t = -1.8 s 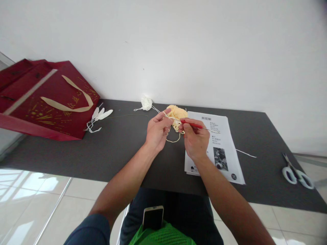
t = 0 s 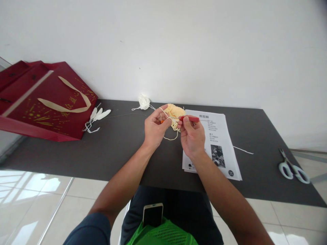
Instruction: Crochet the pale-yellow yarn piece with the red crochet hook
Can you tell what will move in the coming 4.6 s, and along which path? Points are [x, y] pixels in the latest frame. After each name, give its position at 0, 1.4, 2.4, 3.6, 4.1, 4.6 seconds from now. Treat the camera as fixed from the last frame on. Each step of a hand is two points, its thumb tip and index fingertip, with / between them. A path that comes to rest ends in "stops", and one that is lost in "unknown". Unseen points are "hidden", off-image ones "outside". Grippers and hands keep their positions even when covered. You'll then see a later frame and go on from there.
pale-yellow crochet piece: [169, 120] [168, 119] [165, 127] [170, 120] stops
left hand: [173, 119]/[169, 106] [171, 119]/[168, 108] [167, 129]/[172, 121] [173, 120]/[171, 109] [173, 121]/[173, 113] [171, 121]/[171, 113]

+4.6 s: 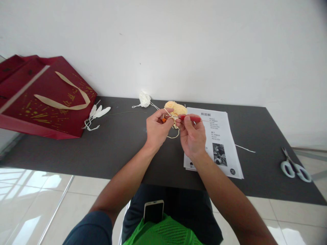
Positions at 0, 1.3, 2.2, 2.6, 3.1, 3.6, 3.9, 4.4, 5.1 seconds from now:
red crochet hook: [190, 118] [189, 131] [193, 125] [199, 121] [197, 117] [193, 116] [198, 117] [198, 118] [193, 115]
right hand: [187, 116]/[187, 117] [179, 129]/[182, 126] [184, 122]/[187, 121] [189, 119]/[195, 119] [192, 114]/[195, 116] [191, 113]/[190, 115] [192, 115]/[196, 116] [193, 116]/[197, 117] [190, 112]/[190, 114]

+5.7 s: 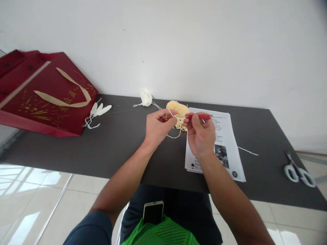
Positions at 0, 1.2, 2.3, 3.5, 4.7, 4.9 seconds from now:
red crochet hook: [198, 116] [201, 120] [201, 120] [192, 118] [194, 120] [195, 120]
left hand: [177, 119]/[177, 113] [172, 116]/[175, 113] [175, 117]/[176, 117] [175, 117]/[171, 102] [184, 120]/[178, 108] [183, 119]/[176, 108]
right hand: [196, 114]/[195, 115] [195, 119]/[199, 118] [199, 119]/[201, 118] [190, 116]/[190, 116] [187, 118]/[192, 118] [189, 117]/[190, 116]

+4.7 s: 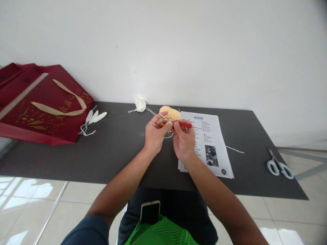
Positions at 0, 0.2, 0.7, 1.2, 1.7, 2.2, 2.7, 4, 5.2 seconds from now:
red crochet hook: [182, 124] [182, 123] [182, 123] [187, 123] [190, 123] [190, 124] [189, 127] [187, 124] [188, 121]
left hand: [173, 124]/[168, 113] [172, 123]/[167, 114] [172, 124]/[162, 109] [170, 125]/[164, 110] [169, 125]/[163, 111] [169, 124]/[162, 110] [166, 123]/[159, 113] [170, 123]/[165, 112] [171, 127]/[169, 115]
right hand: [176, 122]/[180, 122] [177, 121]/[178, 121] [178, 121]/[178, 122] [181, 121]/[184, 122] [184, 122]/[187, 123] [183, 122]/[186, 123] [180, 125]/[184, 124] [178, 123]/[182, 123] [183, 119]/[186, 121]

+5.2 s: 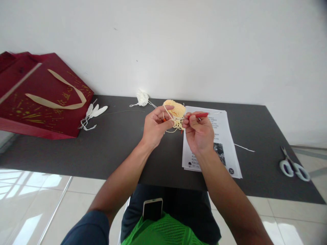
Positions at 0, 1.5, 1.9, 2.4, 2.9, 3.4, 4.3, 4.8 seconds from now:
red crochet hook: [196, 116] [188, 124] [189, 121] [195, 118] [198, 118] [199, 119] [195, 118] [189, 117]
pale-yellow crochet piece: [172, 121] [170, 117] [169, 115] [169, 117] [167, 119] [167, 125] [164, 128] [170, 117]
left hand: [176, 122]/[174, 109] [174, 115]/[165, 98] [173, 114]/[168, 102] [173, 116]/[167, 102] [171, 118]/[168, 105] [169, 126]/[174, 112] [168, 126]/[174, 118] [174, 118]/[173, 106]
right hand: [191, 114]/[193, 116] [179, 122]/[180, 118] [181, 119]/[182, 115] [188, 116]/[191, 115] [187, 118]/[191, 117] [187, 121]/[191, 119] [188, 120]/[191, 118] [185, 114]/[186, 114]

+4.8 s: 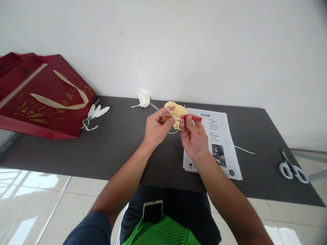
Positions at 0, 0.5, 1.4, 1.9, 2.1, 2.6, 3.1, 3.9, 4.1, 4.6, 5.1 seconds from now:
red crochet hook: [191, 118] [188, 120] [195, 121] [200, 121] [200, 122] [192, 135] [189, 134] [197, 127] [199, 122] [195, 117] [191, 119]
left hand: [176, 119]/[175, 108] [175, 119]/[171, 107] [175, 120]/[171, 107] [173, 120]/[169, 107] [173, 120]/[169, 107] [171, 117]/[166, 108] [173, 118]/[171, 108] [173, 122]/[171, 109] [172, 123]/[174, 110] [176, 121]/[174, 115] [176, 119]/[173, 107]
right hand: [187, 116]/[188, 116] [184, 119]/[185, 118] [189, 119]/[192, 119] [191, 120]/[195, 120] [190, 121]/[195, 120] [181, 128]/[180, 127] [177, 129]/[176, 125] [185, 125]/[188, 124] [189, 120]/[193, 120] [189, 115]/[190, 116] [187, 116]/[186, 117]

